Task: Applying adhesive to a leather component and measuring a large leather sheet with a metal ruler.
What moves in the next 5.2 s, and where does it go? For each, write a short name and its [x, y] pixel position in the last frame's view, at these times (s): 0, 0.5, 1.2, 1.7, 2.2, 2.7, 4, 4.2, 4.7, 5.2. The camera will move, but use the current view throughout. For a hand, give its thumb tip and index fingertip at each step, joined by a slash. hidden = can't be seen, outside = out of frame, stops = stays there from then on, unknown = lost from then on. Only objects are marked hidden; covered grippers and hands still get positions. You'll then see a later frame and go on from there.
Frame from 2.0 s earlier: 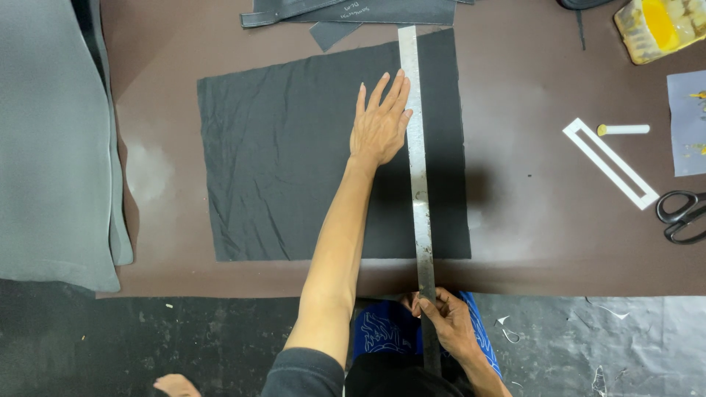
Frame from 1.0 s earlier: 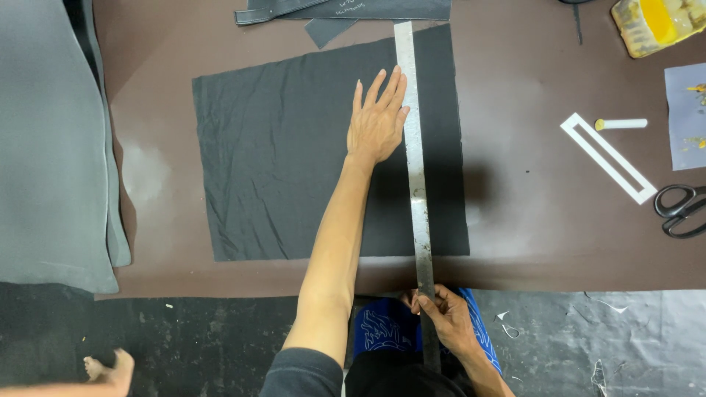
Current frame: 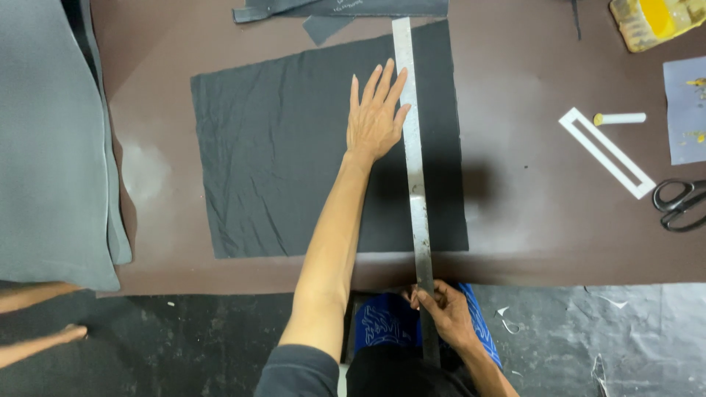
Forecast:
thin marking pen refill: hidden hidden [470, 310] [519, 318] hidden hidden hidden hidden hidden hidden
left hand: [407, 104]/[405, 73] [423, 148]/[407, 101] [423, 196]/[409, 107] [421, 195]/[410, 106] [423, 196]/[410, 122] [421, 201]/[410, 122] stops
right hand: [418, 292]/[415, 298] [417, 291]/[414, 300] [447, 307]/[451, 296] [497, 311]/[495, 312] [437, 290]/[438, 286] [429, 288]/[428, 288] stops

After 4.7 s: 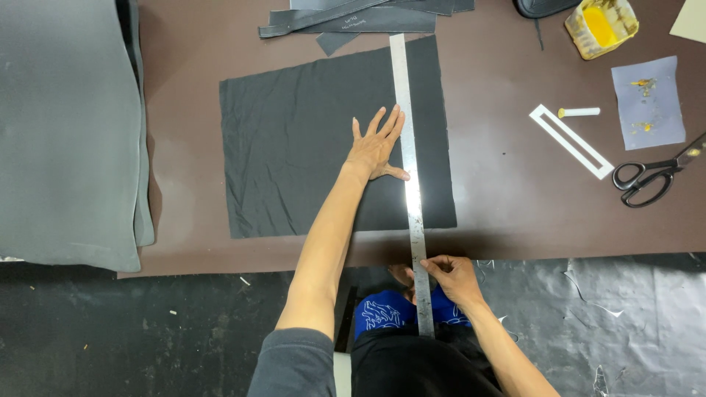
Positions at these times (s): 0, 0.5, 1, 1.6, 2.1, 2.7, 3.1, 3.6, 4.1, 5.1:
thin marking pen refill: hidden hidden hidden hidden hidden [425, 44] [412, 35] [408, 42] [413, 128] [421, 144]
right hand: [421, 262]/[421, 265] [420, 261]/[420, 264] [419, 260]/[418, 265] [420, 261]/[420, 265] [429, 266]/[430, 266] [441, 36]/[432, 40] [419, 27]/[414, 25] [412, 38]/[409, 40] [416, 126]/[415, 127] [416, 134]/[418, 140]

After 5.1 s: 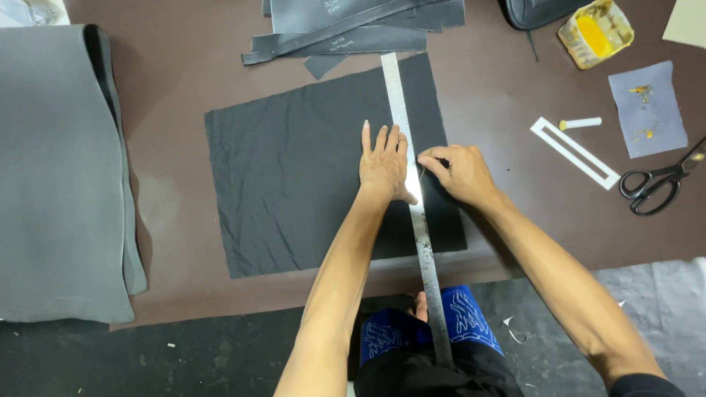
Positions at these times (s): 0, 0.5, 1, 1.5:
long metal ruler: [417, 210] [415, 207] [427, 216] [539, 135]
thin marking pen refill: [422, 172] [460, 271] hidden hidden
left hand: [417, 204]/[402, 137] [416, 206]/[402, 134] [389, 207]/[363, 174] [402, 230]/[365, 192]
right hand: [417, 162]/[419, 167] [467, 274]/[460, 272] [438, 308]/[443, 293] [566, 291]/[579, 287]

